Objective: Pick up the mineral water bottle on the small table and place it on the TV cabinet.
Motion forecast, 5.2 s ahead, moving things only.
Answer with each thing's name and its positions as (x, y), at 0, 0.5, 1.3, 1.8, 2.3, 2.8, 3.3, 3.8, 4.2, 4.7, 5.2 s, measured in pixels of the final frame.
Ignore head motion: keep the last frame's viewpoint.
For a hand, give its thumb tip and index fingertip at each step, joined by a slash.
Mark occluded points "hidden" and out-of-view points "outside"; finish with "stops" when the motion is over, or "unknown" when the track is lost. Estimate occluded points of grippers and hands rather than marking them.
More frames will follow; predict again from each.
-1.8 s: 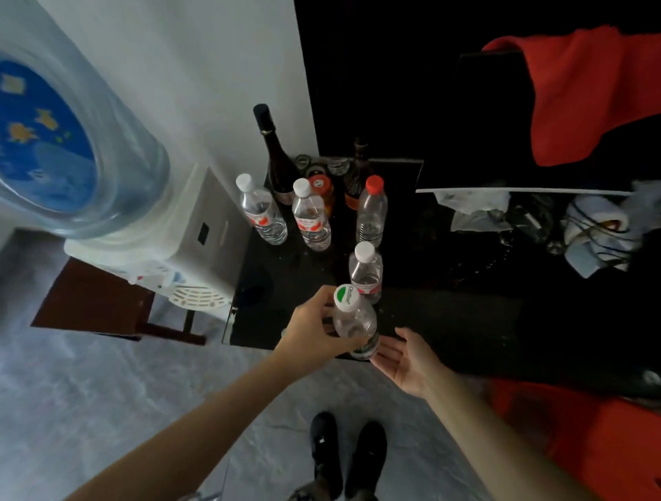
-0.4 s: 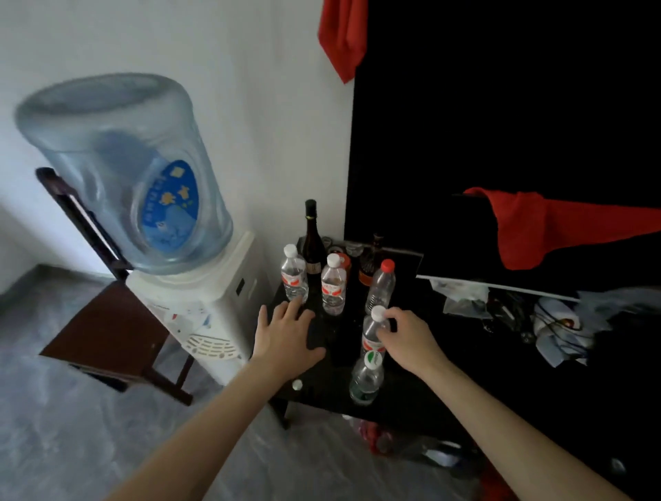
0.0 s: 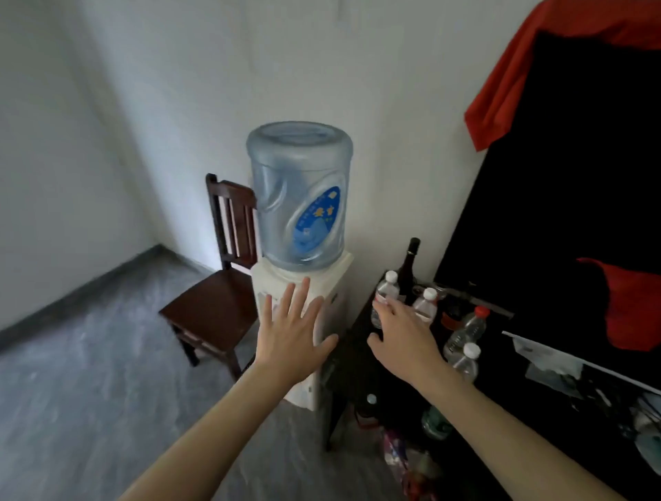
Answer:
left hand: (338, 332)/(320, 293) (36, 439)/outside unknown
right hand: (371, 332)/(376, 297) (91, 399)/(89, 341) outside unknown

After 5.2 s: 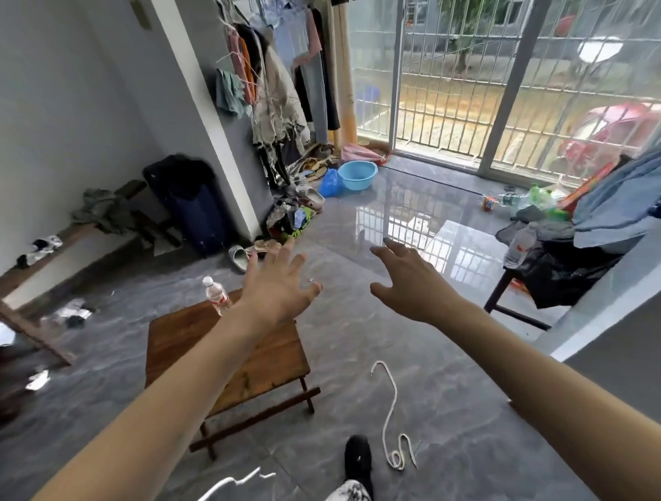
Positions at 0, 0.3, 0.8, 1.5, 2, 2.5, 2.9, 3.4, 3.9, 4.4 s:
clear water bottle with white cap and red-white label: (218, 296) (218, 296) (218, 296) (218, 296) (218, 296) (218, 296) (218, 296) (212, 292) (190, 231) (199, 146)
left hand: (320, 278)/(304, 248) (309, 244)/(293, 225) (274, 203)/(255, 192) (252, 210)/(231, 217) (235, 245)/(216, 259) (222, 263)/(205, 276) (228, 287)/(200, 299) (219, 284)/(201, 288) (193, 222)/(176, 223) (202, 136)/(186, 131)
right hand: (371, 286)/(373, 246) (354, 227)/(351, 200) (315, 185)/(308, 168) (271, 175)/(256, 169) (241, 213)/(224, 216) (221, 240)/(212, 242) (228, 279)/(223, 284) (228, 296)/(220, 301) (211, 248)/(212, 259) (218, 171)/(214, 176)

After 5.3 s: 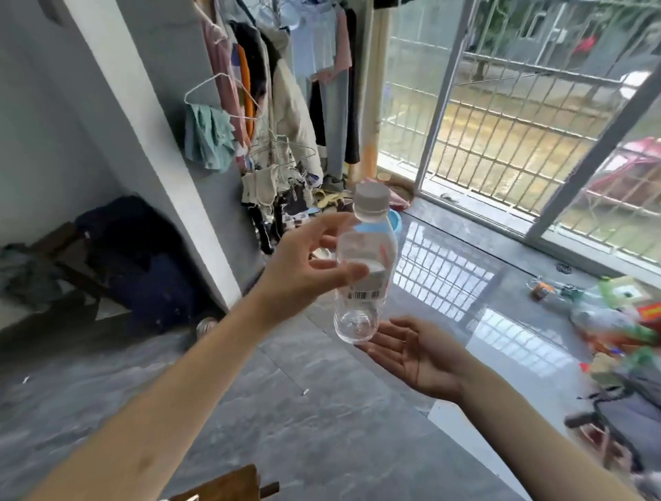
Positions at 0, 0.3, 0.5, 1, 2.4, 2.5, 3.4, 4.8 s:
clear water bottle with white cap and red-white label: (365, 267) (586, 301) outside outside hidden hidden hidden hidden
left hand: (367, 266)/(356, 218) (614, 305)/(596, 242) outside unknown
right hand: (384, 326)/(363, 332) (563, 371)/(535, 371) outside outside unknown

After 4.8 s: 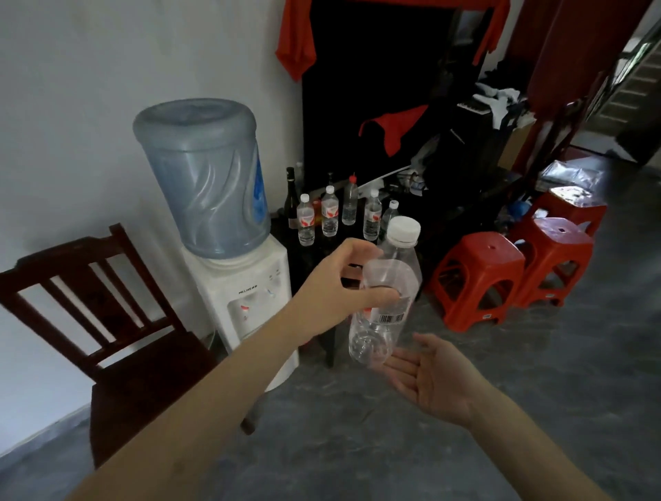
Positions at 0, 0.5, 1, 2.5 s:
clear water bottle with white cap and red-white label: (384, 294) (397, 227) (403, 184) (345, 215)
left hand: (400, 295)/(384, 257) (406, 227)/(400, 202) (406, 180)/(397, 166) (351, 218)/(343, 211)
right hand: (408, 338)/(378, 353) (416, 276)/(387, 287) (411, 222)/(397, 230) (353, 235)/(350, 237)

